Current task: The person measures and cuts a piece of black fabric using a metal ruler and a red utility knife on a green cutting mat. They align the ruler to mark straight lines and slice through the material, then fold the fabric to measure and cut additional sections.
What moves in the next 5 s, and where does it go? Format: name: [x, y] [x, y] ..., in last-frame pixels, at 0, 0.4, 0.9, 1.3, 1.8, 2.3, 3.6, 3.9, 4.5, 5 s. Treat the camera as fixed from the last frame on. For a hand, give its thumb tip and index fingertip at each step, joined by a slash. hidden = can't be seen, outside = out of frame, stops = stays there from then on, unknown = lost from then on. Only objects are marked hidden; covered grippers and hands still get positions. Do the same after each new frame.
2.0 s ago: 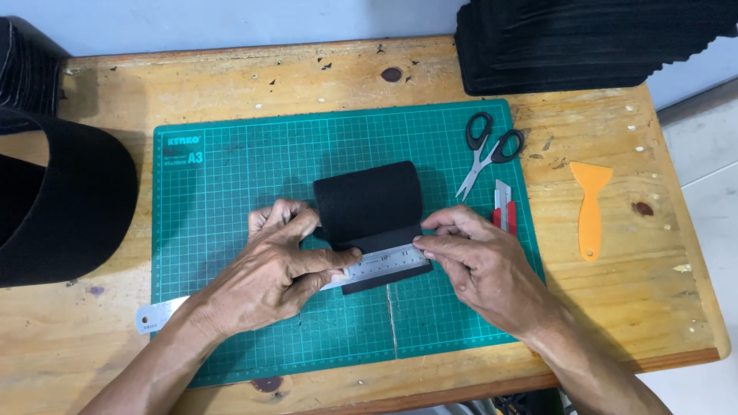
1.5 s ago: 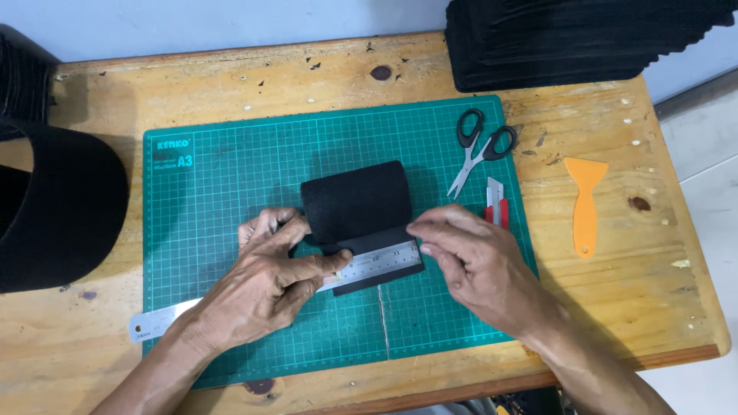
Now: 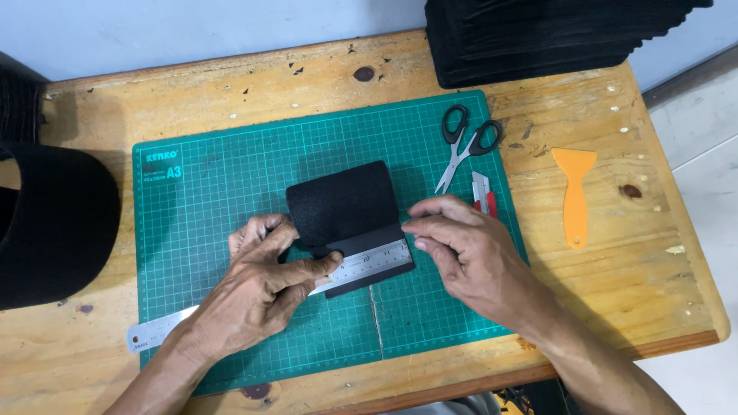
metal ruler: [326, 280] [326, 281] [314, 284] [307, 287] [313, 282] [321, 280] [301, 287] stops
red utility knife: [485, 206] [485, 206] [485, 206] [485, 206] [485, 206] [489, 249] [441, 373] [412, 339] [361, 368] [343, 378]
left hand: [308, 276]/[339, 263] [307, 277]/[338, 263] [315, 282]/[329, 268] [303, 283]/[330, 276] [301, 274]/[331, 280] [303, 282]/[333, 276] [303, 285]/[325, 273] stops
right hand: [421, 240]/[400, 227] [410, 246]/[400, 237] [394, 257]/[390, 248] [393, 260]/[387, 250] [491, 261]/[468, 222] [537, 254]/[475, 239] [408, 383]/[438, 367] [454, 343]/[404, 311] [329, 350]/[335, 325] [317, 351]/[319, 327]

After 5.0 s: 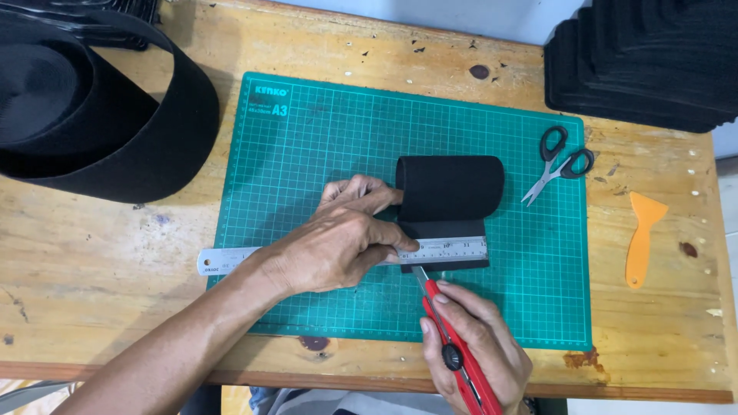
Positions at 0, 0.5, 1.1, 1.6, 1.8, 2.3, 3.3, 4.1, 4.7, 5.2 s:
red utility knife: [454, 347] [438, 339] [473, 342] [502, 346] [487, 348] [390, 334] [351, 323] [377, 295] [365, 286] [382, 292]
right hand: [420, 316]/[434, 294] [419, 314]/[432, 292] [411, 321]/[428, 295] [415, 323]/[430, 296] [418, 317]/[427, 295] [411, 307]/[413, 292] [407, 310]/[410, 297] [415, 306]/[420, 293] stops

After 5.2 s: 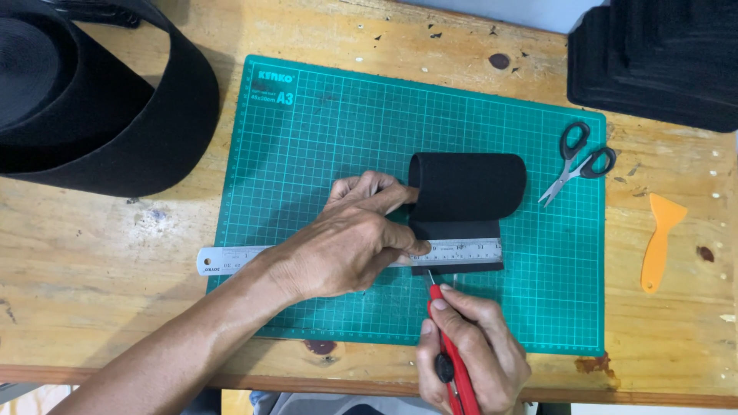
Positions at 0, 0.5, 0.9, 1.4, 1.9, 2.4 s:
metal ruler: [404, 256] [403, 257] [406, 256] [406, 257] [418, 217] [349, 199]
curled black fabric piece: [464, 209] [465, 208] [466, 208] [468, 210] [470, 194] [478, 190]
red utility knife: [451, 354] [523, 371] [673, 354] [637, 304] outside outside
left hand: [409, 257]/[426, 255] [408, 280]/[428, 253] [415, 264]/[431, 251] [414, 272]/[432, 249] [407, 232]/[439, 206] [402, 193]/[413, 158]
right hand: [431, 314]/[434, 303] [461, 334]/[467, 316] [578, 295]/[595, 287] [595, 291]/[591, 249] [571, 279]/[555, 241] [481, 265]/[475, 267]

